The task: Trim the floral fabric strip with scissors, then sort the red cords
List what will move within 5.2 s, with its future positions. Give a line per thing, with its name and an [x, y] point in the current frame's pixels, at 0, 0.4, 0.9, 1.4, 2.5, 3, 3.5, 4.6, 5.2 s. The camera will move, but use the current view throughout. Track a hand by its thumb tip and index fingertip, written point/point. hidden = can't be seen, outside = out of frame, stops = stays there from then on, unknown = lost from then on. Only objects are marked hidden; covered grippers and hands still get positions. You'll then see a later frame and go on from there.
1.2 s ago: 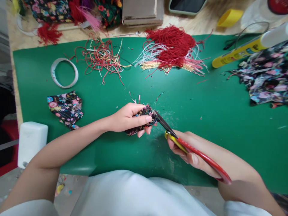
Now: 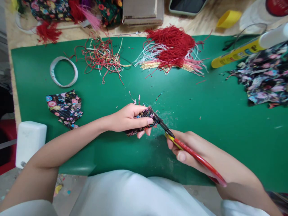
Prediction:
red and yellow scissors: [179, 143] [178, 141] [178, 140] [177, 138] [174, 140] [173, 140] [172, 140] stops
left hand: [161, 122]/[149, 130] [163, 124]/[148, 127] [161, 123]/[148, 126] [160, 122]/[148, 125] [161, 124]/[147, 128] [161, 125]/[147, 128] [161, 124]/[146, 128] [161, 129]/[147, 133] [161, 130]/[146, 133]
right hand: [175, 156]/[174, 152] [178, 155]/[175, 152] [180, 152]/[175, 152] [178, 152]/[175, 154] [181, 155]/[171, 153] [173, 152]/[171, 152] [172, 151]/[170, 153] [177, 152]/[167, 152] [170, 151]/[169, 151]

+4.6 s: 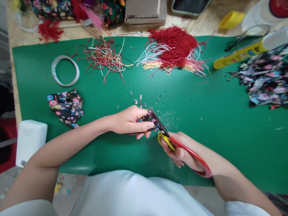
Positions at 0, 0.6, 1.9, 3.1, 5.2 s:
red and yellow scissors: [172, 140] [172, 140] hidden [172, 142] [177, 136]
left hand: [163, 130]/[148, 133] [163, 130]/[148, 134] [161, 130]/[149, 131] [165, 130]/[148, 132] [161, 120]/[150, 123]
right hand: [179, 153]/[168, 152] [172, 152]/[171, 151] unknown

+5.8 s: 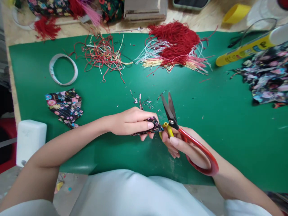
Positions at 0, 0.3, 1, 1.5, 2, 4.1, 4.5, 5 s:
red and yellow scissors: [181, 132] [187, 130] [180, 139] [193, 135] [192, 134] [190, 141] stops
black floral fabric strip: [148, 126] [148, 128] [140, 142] [147, 131] [150, 137] [144, 111] stops
left hand: [160, 126]/[152, 133] [158, 130]/[149, 137] [164, 131]/[144, 138] [158, 130]/[153, 136] [156, 133]/[155, 139] [149, 108]/[145, 114] [148, 108]/[142, 112] [147, 108]/[145, 112]
right hand: [166, 138]/[166, 143] [159, 136]/[163, 135] [154, 137]/[165, 145] [163, 132]/[172, 142] [162, 131]/[168, 136] [207, 164]/[180, 152] [201, 158]/[190, 153] [215, 163]/[182, 158]

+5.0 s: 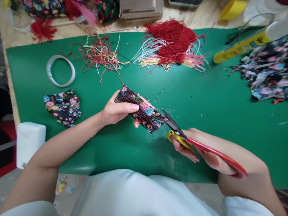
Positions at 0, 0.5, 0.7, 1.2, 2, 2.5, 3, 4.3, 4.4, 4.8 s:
red and yellow scissors: [189, 140] [191, 130] [192, 126] [192, 141] [164, 163] [152, 180] stops
black floral fabric strip: [141, 110] [142, 110] [143, 113] [144, 123] [114, 140] [95, 153] [93, 145] [96, 141] stops
left hand: [144, 108]/[142, 111] [147, 108]/[145, 113] [148, 115]/[147, 116] [150, 121]/[147, 119] [143, 177]/[136, 152] [130, 189]/[129, 167] [133, 183]/[128, 164] [135, 178]/[126, 155] [135, 178]/[126, 155] [134, 174]/[127, 156]

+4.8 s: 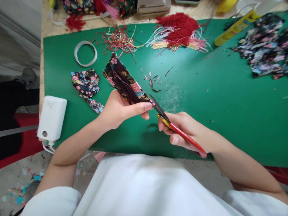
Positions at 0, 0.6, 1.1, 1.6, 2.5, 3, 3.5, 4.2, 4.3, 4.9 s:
red and yellow scissors: [172, 126] [171, 125] [171, 124] [168, 123] [178, 111] [177, 113] [176, 113] [170, 113] [171, 113] [184, 117]
black floral fabric strip: [125, 84] [125, 84] [126, 84] [126, 83] [141, 97] [142, 97] [143, 99] [143, 104] [142, 106] [152, 129]
left hand: [159, 103]/[147, 108] [160, 105]/[146, 105] [160, 105]/[146, 105] [161, 103]/[145, 105] [167, 121]/[152, 116] [169, 119]/[153, 116] [165, 106]/[151, 106] [159, 104]/[153, 103] [157, 105]/[152, 105] [162, 136]/[154, 139]
right hand: [172, 143]/[163, 132] [169, 141]/[168, 133] [166, 138]/[171, 132] [160, 134]/[167, 132] [154, 118]/[165, 122] [153, 117]/[162, 120] [154, 116]/[162, 120] [151, 117]/[158, 120] [151, 117]/[158, 120] [155, 123]/[166, 127]

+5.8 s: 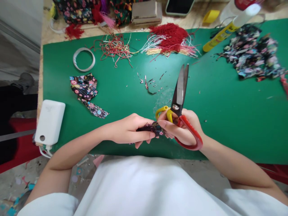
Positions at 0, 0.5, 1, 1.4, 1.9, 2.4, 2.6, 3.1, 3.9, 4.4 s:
red and yellow scissors: [179, 115] [178, 115] [179, 111] [167, 125] [168, 128] [166, 127] [165, 127] [165, 126] [166, 127] [176, 114]
black floral fabric strip: [150, 129] [149, 129] [147, 130] [141, 123] [141, 124] [139, 126] [139, 125] [139, 124] [140, 125] [143, 125]
left hand: [157, 136]/[150, 139] [157, 135]/[150, 138] [159, 130]/[150, 136] [150, 116]/[153, 128] [154, 118]/[154, 132] [157, 120]/[150, 131] [156, 119]/[150, 131] [155, 117]/[152, 128] [155, 118]/[147, 130] [155, 122]/[150, 131]
right hand: [153, 120]/[163, 128] [154, 119]/[163, 127] [155, 117]/[166, 123] [164, 140]/[157, 129] [171, 145]/[152, 133] [164, 144]/[155, 133] [165, 144]/[156, 133] [165, 142]/[157, 131] [169, 140]/[160, 136] [156, 125]/[165, 126]

